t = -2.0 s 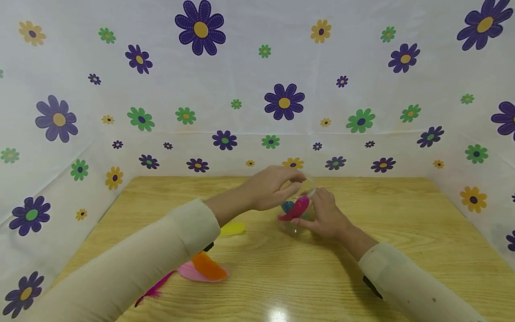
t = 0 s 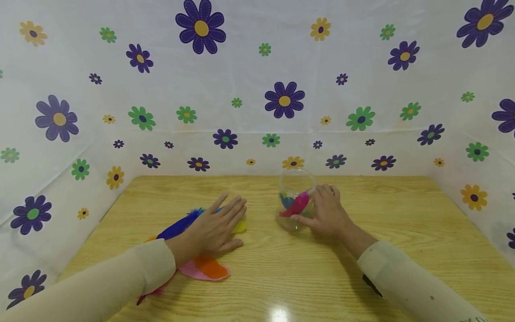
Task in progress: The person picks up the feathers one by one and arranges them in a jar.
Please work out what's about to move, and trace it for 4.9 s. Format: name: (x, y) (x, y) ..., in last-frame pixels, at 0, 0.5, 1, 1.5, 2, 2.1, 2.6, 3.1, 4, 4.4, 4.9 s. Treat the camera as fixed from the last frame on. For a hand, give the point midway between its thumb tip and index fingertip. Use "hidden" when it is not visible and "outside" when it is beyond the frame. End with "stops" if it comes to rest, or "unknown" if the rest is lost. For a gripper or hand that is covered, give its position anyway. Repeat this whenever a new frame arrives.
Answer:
yellow feather: (240, 227) (240, 227) (240, 227) hidden hidden hidden hidden (253, 198) (241, 211) stops
left hand: (238, 221) (241, 217) (240, 216) (239, 217) (242, 209) (243, 208) (247, 206) (250, 199) (245, 194) stops

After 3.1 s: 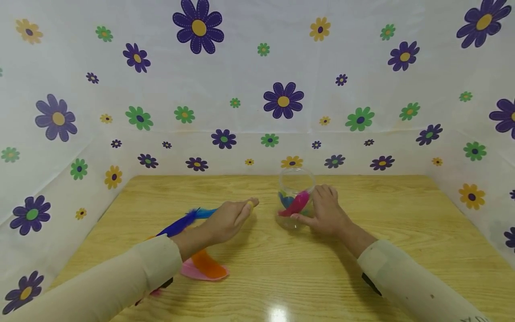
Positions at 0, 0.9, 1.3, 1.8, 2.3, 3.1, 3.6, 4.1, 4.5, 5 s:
yellow feather: (250, 205) (239, 218) (237, 219) (239, 219) (255, 263) (259, 247) (258, 230) (256, 217) (259, 207) (266, 199)
left hand: (249, 199) (243, 195) (241, 196) (240, 195) (253, 230) (254, 215) (254, 200) (254, 188) (255, 179) (259, 172)

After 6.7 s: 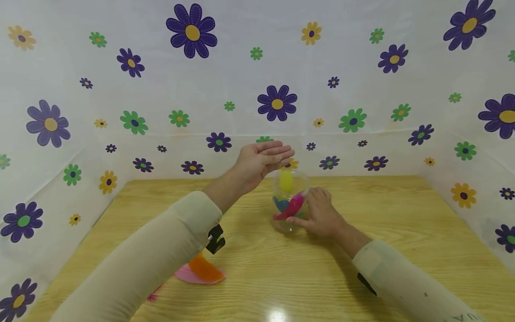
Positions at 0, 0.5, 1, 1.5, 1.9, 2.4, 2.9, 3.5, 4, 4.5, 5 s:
light blue feather: (214, 213) (214, 213) (214, 213) (214, 213) (214, 213) (214, 213) (214, 213) (214, 213) (214, 213) (212, 203) (202, 185)
left hand: (273, 148) (264, 152) (254, 165) (244, 174) (241, 178) (227, 189) (216, 195) (215, 200) (214, 200) (210, 197) (201, 183)

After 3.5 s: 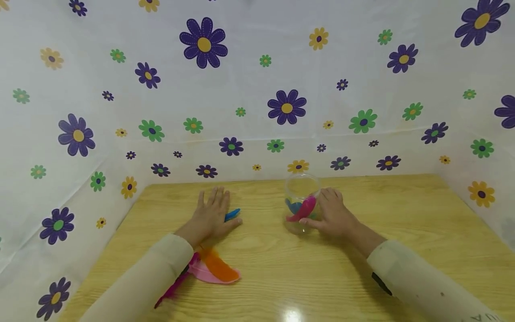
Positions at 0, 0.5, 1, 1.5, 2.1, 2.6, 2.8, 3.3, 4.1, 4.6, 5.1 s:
light blue feather: (231, 216) (231, 216) (228, 207) (217, 190) (216, 197) (223, 198) (227, 197) (236, 196) (256, 177) (280, 164) (294, 202)
left hand: (229, 202) (228, 202) (224, 199) (215, 185) (216, 177) (222, 177) (227, 177) (236, 176) (251, 155) (275, 141) (282, 150)

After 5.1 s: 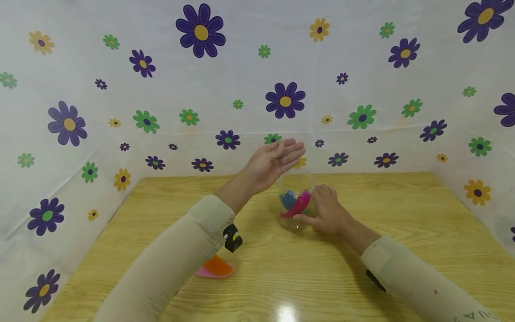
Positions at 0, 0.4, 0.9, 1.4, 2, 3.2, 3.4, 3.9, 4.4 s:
orange feather: (216, 266) (216, 266) (216, 266) (216, 266) (216, 266) (216, 266) (222, 263) (229, 258) (228, 242)
left hand: (280, 144) (277, 150) (265, 163) (255, 182) (233, 217) (215, 251) (216, 250) (217, 246) (217, 234)

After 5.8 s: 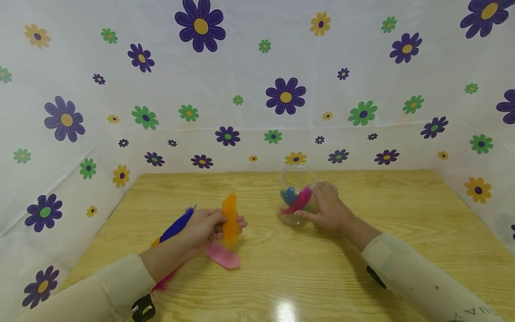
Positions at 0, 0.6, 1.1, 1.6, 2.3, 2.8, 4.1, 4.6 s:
orange feather: (230, 219) (237, 207) (245, 193) (253, 188) (271, 168) (279, 154) (295, 191) (295, 191)
left hand: (226, 210) (233, 198) (238, 186) (249, 179) (266, 157) (271, 143) (282, 154) (270, 168)

